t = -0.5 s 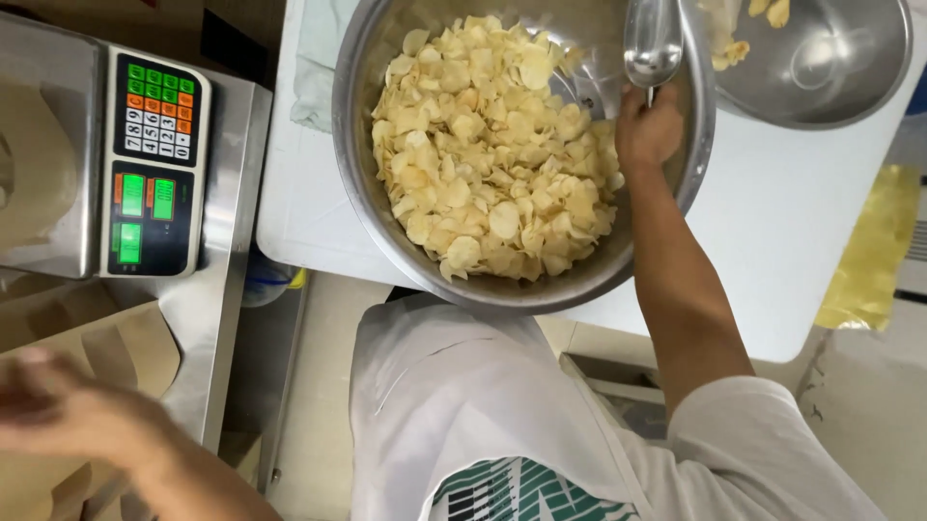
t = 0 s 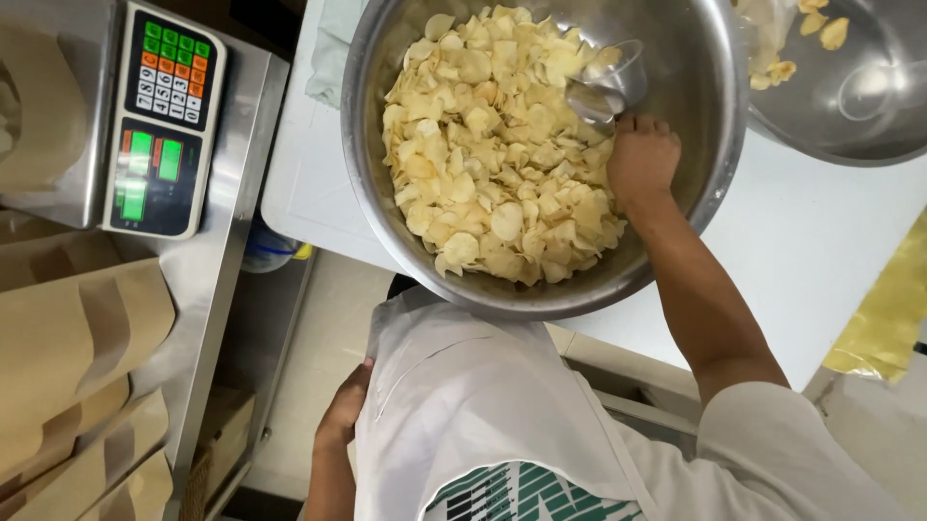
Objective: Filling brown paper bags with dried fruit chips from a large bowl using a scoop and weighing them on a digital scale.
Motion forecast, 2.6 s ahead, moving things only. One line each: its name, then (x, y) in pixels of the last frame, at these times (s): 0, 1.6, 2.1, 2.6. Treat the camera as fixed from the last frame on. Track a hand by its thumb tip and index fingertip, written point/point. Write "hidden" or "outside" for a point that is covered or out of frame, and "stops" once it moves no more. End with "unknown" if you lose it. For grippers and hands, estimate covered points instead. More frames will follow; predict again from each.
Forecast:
metal scoop: (607, 82) outside outside outside
left hand: (372, 357)/(356, 354) outside outside outside
right hand: (624, 139)/(627, 124) outside unknown

